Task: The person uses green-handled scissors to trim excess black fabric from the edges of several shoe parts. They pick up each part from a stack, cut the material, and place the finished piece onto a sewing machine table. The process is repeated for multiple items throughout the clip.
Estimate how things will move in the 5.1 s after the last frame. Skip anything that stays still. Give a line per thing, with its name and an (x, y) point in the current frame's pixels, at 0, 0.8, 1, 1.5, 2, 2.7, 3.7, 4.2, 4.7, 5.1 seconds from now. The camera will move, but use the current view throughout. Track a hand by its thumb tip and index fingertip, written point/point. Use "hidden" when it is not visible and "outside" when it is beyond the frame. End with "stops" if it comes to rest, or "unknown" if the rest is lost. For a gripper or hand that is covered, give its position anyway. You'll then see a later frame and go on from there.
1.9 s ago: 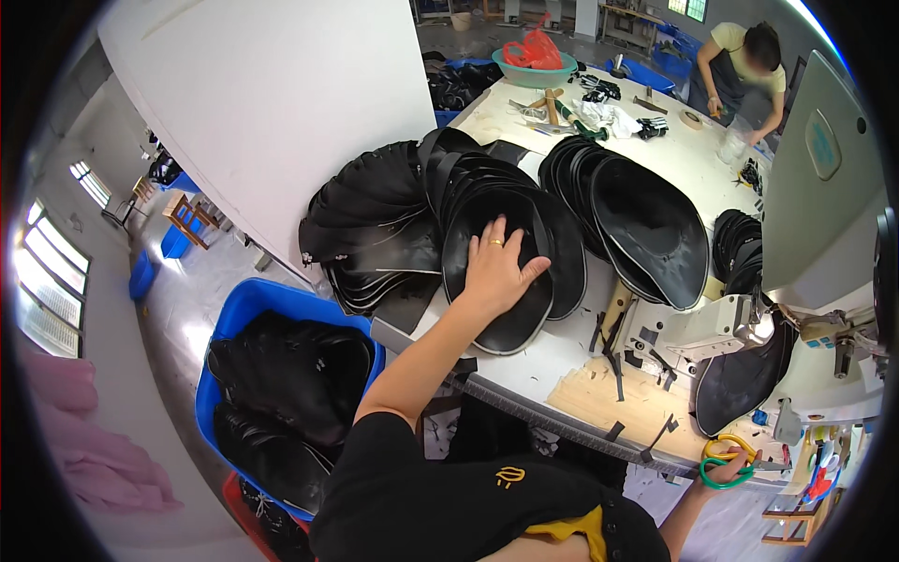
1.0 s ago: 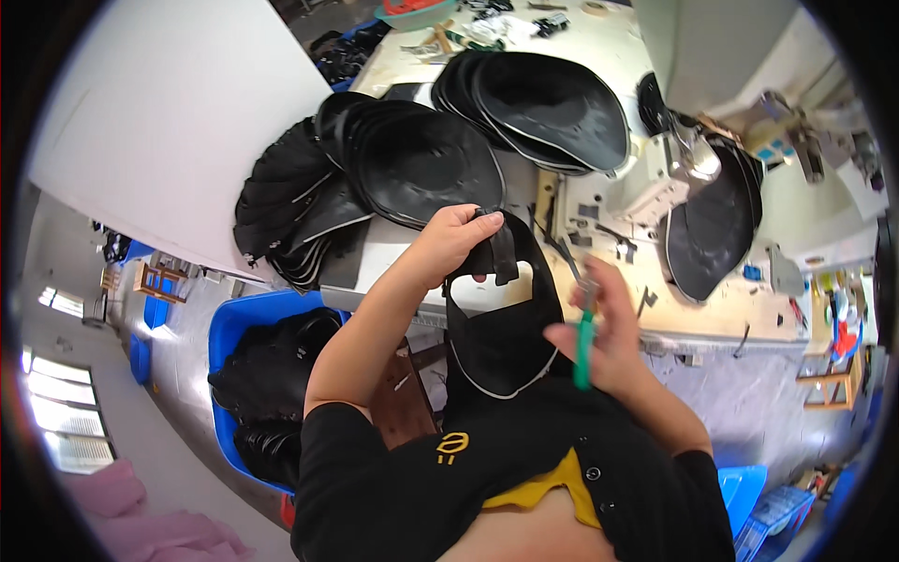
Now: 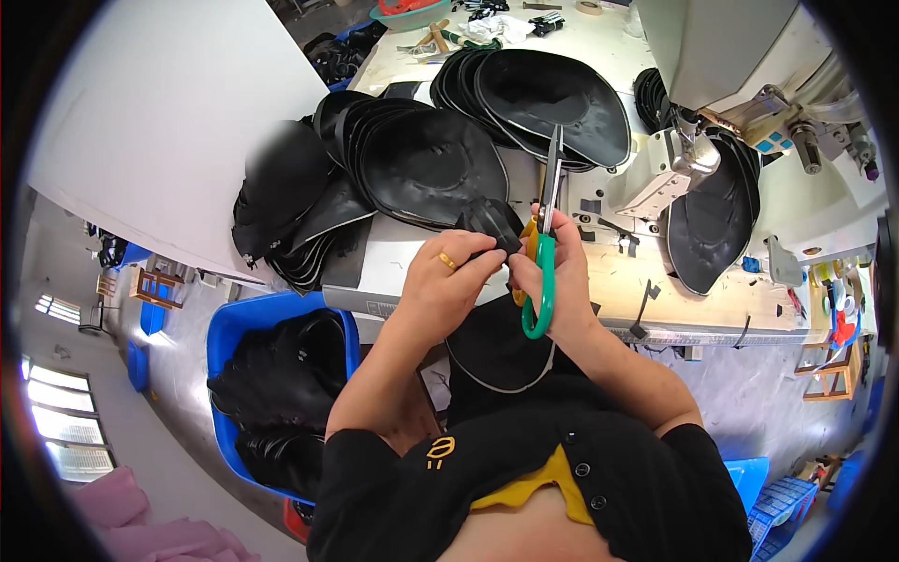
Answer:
green and yellow handled scissors: (544, 236) (549, 238) (545, 242) (573, 244) (581, 240) (649, 231) (647, 267) (637, 272) (626, 299) (617, 304)
black shoe upper: (499, 306) (522, 302) (520, 305) (525, 308) (525, 306) (550, 301) stops
left hand: (490, 267)/(495, 252) (504, 252)/(504, 232) (503, 248)/(504, 234) (519, 260)/(516, 243) (523, 247)/(524, 241) (556, 238)/(557, 230) (444, 222)/(439, 218) (435, 313)/(423, 297) (413, 282)/(409, 278) (443, 291)/(436, 276)
right hand: (512, 259)/(535, 213) (518, 257)/(545, 209) (514, 265)/(540, 215) (533, 266)/(562, 218) (550, 266)/(563, 220) (673, 248)/(652, 214) (666, 292)/(649, 247) (642, 307)/(635, 247) (604, 338)/(619, 275) (593, 341)/(608, 284)

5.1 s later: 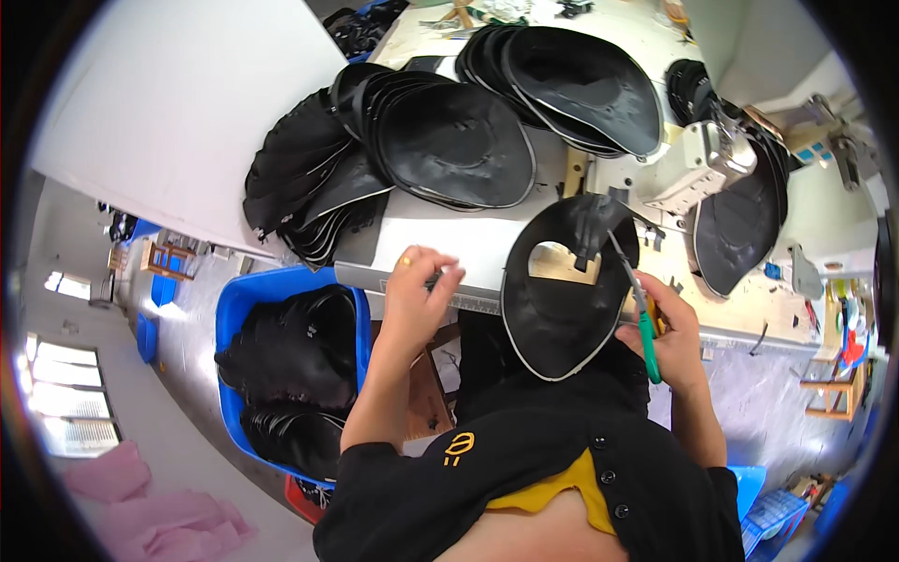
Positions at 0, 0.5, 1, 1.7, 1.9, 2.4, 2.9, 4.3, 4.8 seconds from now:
green and yellow handled scissors: (641, 301) (624, 261) (613, 262) (623, 260) (633, 270) (628, 285) (627, 289) (620, 291) (623, 295)
black shoe upper: (567, 289) (559, 301) (539, 288) (544, 290) (547, 294) (560, 302) (565, 301) (554, 301) (562, 302)
left hand: (461, 274)/(454, 258) (564, 265)/(578, 246) (501, 230)/(506, 218) (511, 248)/(513, 237) (528, 263)/(529, 244) (555, 298)/(557, 281) (572, 303)/(571, 286) (520, 280)/(513, 251) (534, 299)/(529, 277)
right hand: (613, 337)/(632, 279) (595, 290)/(616, 234) (622, 284)/(615, 231) (632, 280)/(626, 228) (644, 283)/(633, 238) (649, 299)/(630, 251) (639, 305)/(626, 262) (624, 323)/(618, 267) (628, 329)/(622, 271)

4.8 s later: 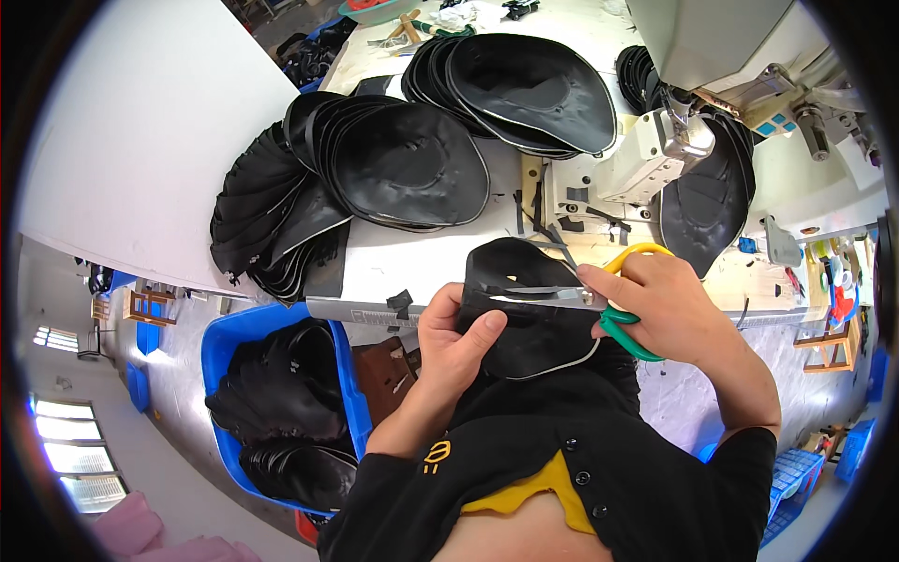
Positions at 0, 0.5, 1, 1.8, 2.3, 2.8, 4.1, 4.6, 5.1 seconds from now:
green and yellow handled scissors: (590, 298) (599, 278) (582, 288) (593, 282) (585, 283) (596, 270) (733, 267) (731, 290) (731, 293)
black shoe upper: (528, 313) (540, 311) (531, 313) (532, 310) (532, 312) (515, 302) (691, 236) (696, 179) (702, 187)
left hand: (499, 314)/(492, 293) (517, 315)/(510, 301) (492, 293)/(486, 274) (485, 282)/(481, 262) (488, 281)/(485, 262) (392, 262)/(426, 236) (712, 203)/(693, 166) (730, 114)/(694, 82) (723, 115)/(706, 105)
right hand: (600, 331)/(585, 275) (601, 317)/(597, 253) (588, 322)/(580, 264) (593, 318)/(590, 257) (590, 313)/(587, 257) (581, 291)/(591, 234) (725, 260)/(738, 246) (712, 273)/(744, 268) (712, 274)/(748, 268)

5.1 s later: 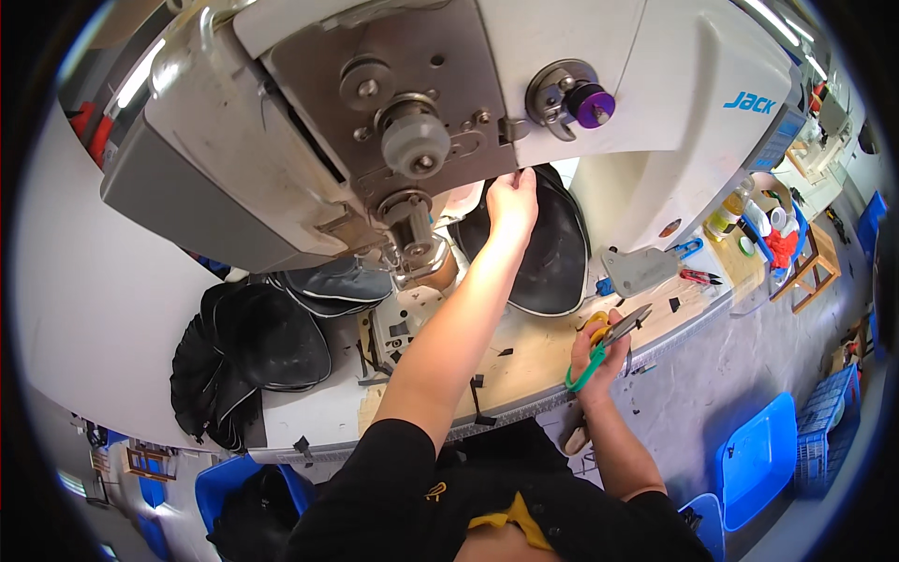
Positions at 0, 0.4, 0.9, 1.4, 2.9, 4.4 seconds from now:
green and yellow handled scissors: (601, 344) (604, 340) (628, 326) (626, 316) (626, 322) (624, 332)
black shoe upper: (541, 253) (519, 273) stops
black shoe upper with silver flowers: (277, 339) (277, 339) (277, 339) (300, 340) (286, 361) (360, 383)
left hand: (531, 170)/(517, 168) (536, 320)/(536, 292) (288, 369)/(279, 359) (243, 328)/(241, 319) (232, 364)/(222, 345) (381, 361)/(366, 338)
right hand: (574, 336)/(610, 312) (579, 333)/(612, 309) (607, 319)/(633, 297) (609, 311)/(635, 287) (605, 317)/(632, 293) (593, 328)/(628, 305)

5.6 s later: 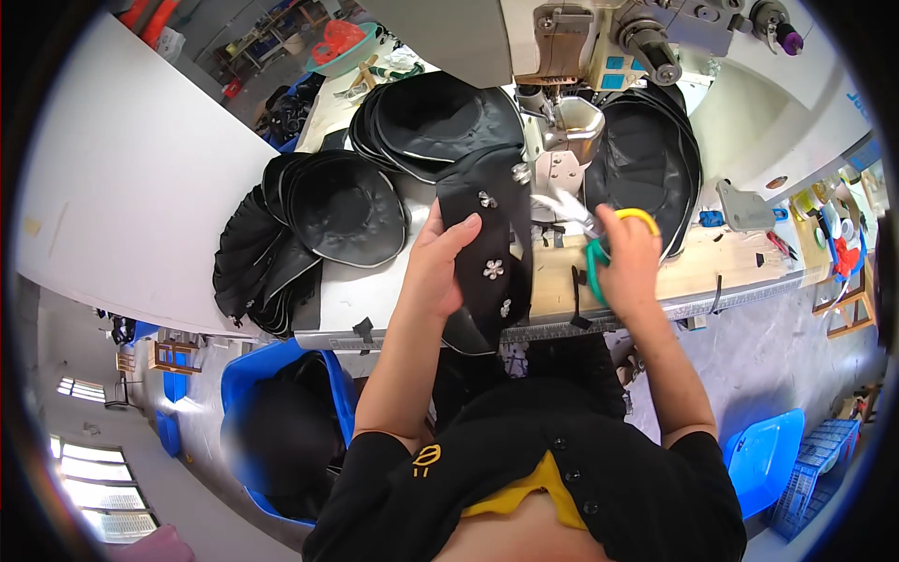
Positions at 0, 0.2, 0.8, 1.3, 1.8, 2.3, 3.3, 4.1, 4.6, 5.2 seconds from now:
green and yellow handled scissors: (596, 229) (616, 224) (663, 308) (721, 337) (691, 330) (688, 329) (594, 323) (579, 319) (574, 308) (564, 309)
black shoe upper with silver flowers: (486, 250) (485, 248) (506, 242) (648, 188) (649, 176) (648, 194) stops
stack of black shoe uppers: (341, 208) (341, 208) (341, 208) (341, 208) (341, 208) (341, 208) (342, 222) (373, 253) (377, 251) (385, 248)
left hand: (477, 216)/(472, 185) (481, 224)/(475, 192) (568, 263)/(543, 208) (689, 108)/(623, 80) (672, 104)/(614, 82) (666, 185)/(655, 156) (399, 246)/(357, 210) (342, 211)/(332, 197) (350, 222)/(343, 213) (352, 204)/(340, 175)
right hand: (597, 249)/(600, 209) (607, 242)/(617, 202) (640, 300)/(676, 270) (699, 323)/(734, 308) (667, 330)/(699, 310) (663, 328)/(693, 305) (566, 331)/(591, 287) (553, 328)/(571, 287) (548, 324)/(566, 281) (541, 326)/(558, 285)

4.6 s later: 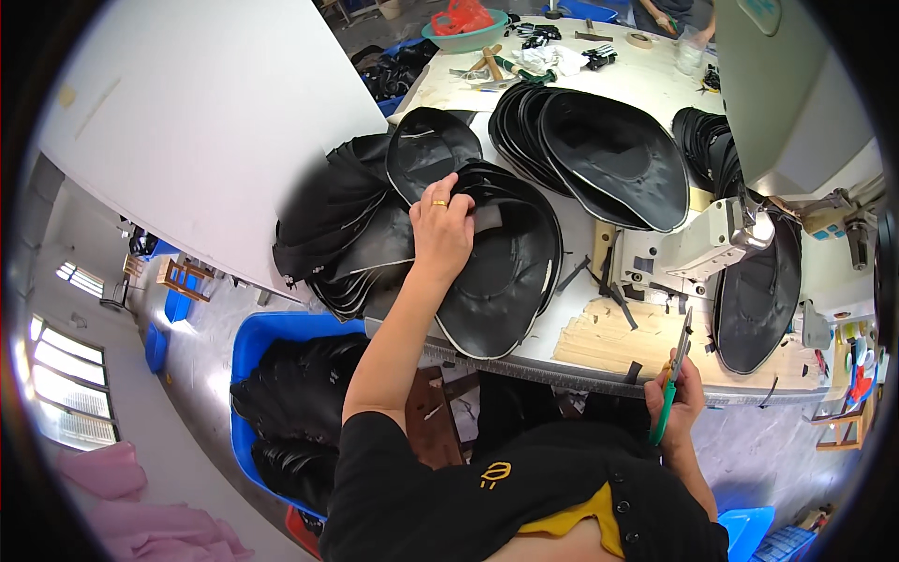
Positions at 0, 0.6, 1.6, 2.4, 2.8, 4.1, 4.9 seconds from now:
green and yellow handled scissors: (673, 377) (665, 375) (660, 377) (704, 438) (764, 414) (761, 329) (789, 363)
stack of black shoe uppers: (494, 259) (493, 255) (483, 308) (711, 360) (729, 267) (746, 243) (764, 286)
left hand: (469, 216)/(468, 204) (469, 195)/(466, 159) (451, 202)/(492, 185) (745, 278)/(758, 257) (759, 189)/(765, 175) (728, 323)/(731, 259) (462, 213)/(451, 186)
right hand: (645, 384)/(673, 350) (639, 385)/(666, 352) (632, 387)/(658, 345) (701, 416)/(720, 382) (752, 406)/(768, 390) (750, 336)/(776, 316) (789, 351)/(805, 353)

